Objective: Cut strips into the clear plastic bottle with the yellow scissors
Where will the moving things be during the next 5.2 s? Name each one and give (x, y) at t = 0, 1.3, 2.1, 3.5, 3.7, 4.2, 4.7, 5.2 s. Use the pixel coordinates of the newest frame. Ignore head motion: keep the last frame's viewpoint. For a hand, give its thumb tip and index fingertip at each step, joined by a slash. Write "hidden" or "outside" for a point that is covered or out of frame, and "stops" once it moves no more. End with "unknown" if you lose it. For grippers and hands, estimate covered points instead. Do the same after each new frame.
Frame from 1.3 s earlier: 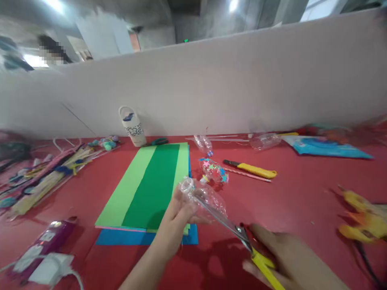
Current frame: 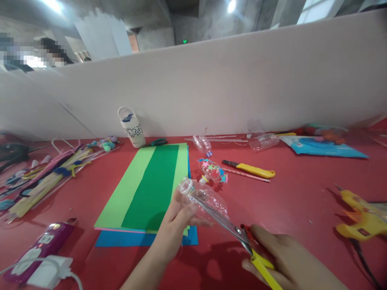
clear plastic bottle top: (204, 200) (181, 187) (186, 186) (190, 190) (190, 190) (190, 190) (194, 192) (194, 191)
left hand: (194, 201)/(189, 176) (170, 181)/(176, 170) (175, 184)/(179, 172) (179, 187)/(181, 173) (180, 187)/(182, 173) (179, 186)/(181, 173) (183, 189)/(181, 174) (183, 188)/(183, 173)

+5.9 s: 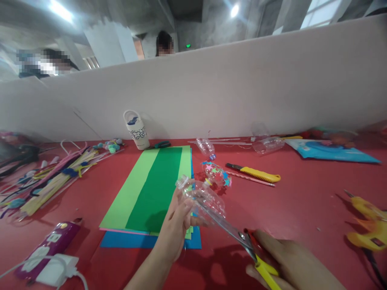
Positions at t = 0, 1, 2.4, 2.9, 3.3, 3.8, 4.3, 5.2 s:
clear plastic bottle top: (201, 197) (206, 199) (208, 200) (207, 200) (207, 200) (207, 200) (197, 195) (225, 216)
scissors with yellow and red handles: (248, 243) (248, 242) (250, 243) (250, 242) (250, 242) (250, 242) (255, 229) (294, 203)
left hand: (192, 196)/(188, 179) (191, 195)/(188, 179) (194, 198)/(189, 179) (195, 198)/(188, 178) (196, 198)/(189, 178) (195, 199)/(190, 180) (184, 187)/(181, 175) (224, 232)/(218, 204)
right hand: (246, 261)/(257, 265) (250, 261)/(259, 264) (245, 261)/(257, 266) (247, 267)/(259, 270) (245, 263)/(255, 268) (245, 262)/(256, 267) (248, 243)/(261, 257) (262, 219)/(274, 224)

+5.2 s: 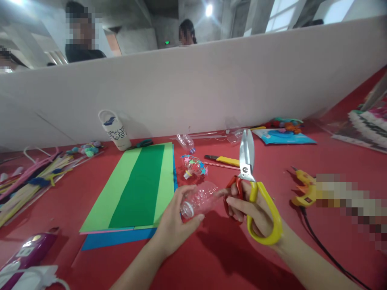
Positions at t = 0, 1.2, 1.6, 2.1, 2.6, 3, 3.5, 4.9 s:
clear plastic bottle top: (199, 200) (194, 191) (201, 197) (203, 203) (190, 197) (178, 186) (167, 182) (164, 181)
scissors with yellow and red handles: (248, 179) hidden (251, 185) (261, 179) (254, 181) (234, 186) (232, 207) (226, 217)
left hand: (199, 214)/(194, 190) (196, 206)/(189, 188) (199, 207)/(191, 189) (198, 212)/(194, 192) (181, 196)/(180, 187) (167, 182)/(169, 175) (156, 177)/(164, 173) (160, 182)/(163, 175)

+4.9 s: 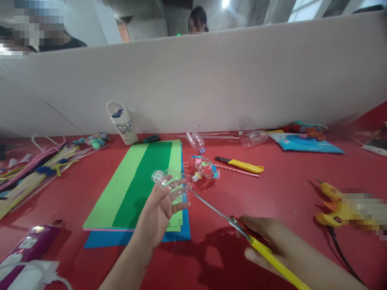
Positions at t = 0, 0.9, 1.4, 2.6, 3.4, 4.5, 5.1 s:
clear plastic bottle top: (173, 183) (176, 191) (177, 191) (182, 193) (185, 195) (190, 198) (193, 199)
left hand: (169, 183)/(172, 176) (174, 198)/(172, 175) (175, 199)/(172, 176) (179, 203)/(175, 178) (181, 204)/(179, 179) (187, 206)/(182, 179) (188, 208)/(187, 185)
right hand: (244, 251)/(254, 250) (240, 253)/(247, 250) (241, 254)/(249, 252) (239, 256)/(252, 252) (238, 254)/(257, 250) (238, 255)/(253, 252) (237, 252)/(252, 250)

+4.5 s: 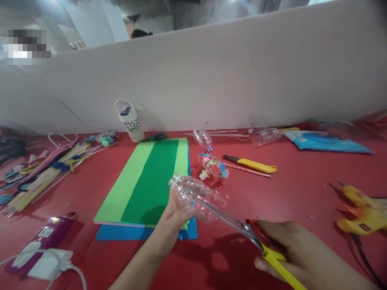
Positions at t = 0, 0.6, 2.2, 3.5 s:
clear plastic bottle top: (198, 197) (200, 198) (207, 203) (185, 188)
scissors with yellow and red handles: (253, 234) (252, 234) (248, 233) (246, 227)
left hand: (194, 205)/(189, 176) (196, 207)/(194, 183) (201, 213)/(195, 184) (184, 193)/(181, 170)
right hand: (247, 258)/(264, 256) (246, 254)/(263, 254) (246, 252)/(256, 252) (246, 252)/(260, 248)

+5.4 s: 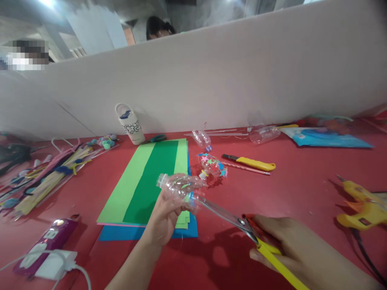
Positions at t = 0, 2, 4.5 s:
clear plastic bottle top: (181, 189) (183, 190) (194, 198)
left hand: (182, 197)/(182, 172) (185, 198)/(184, 178) (195, 209)/(195, 185)

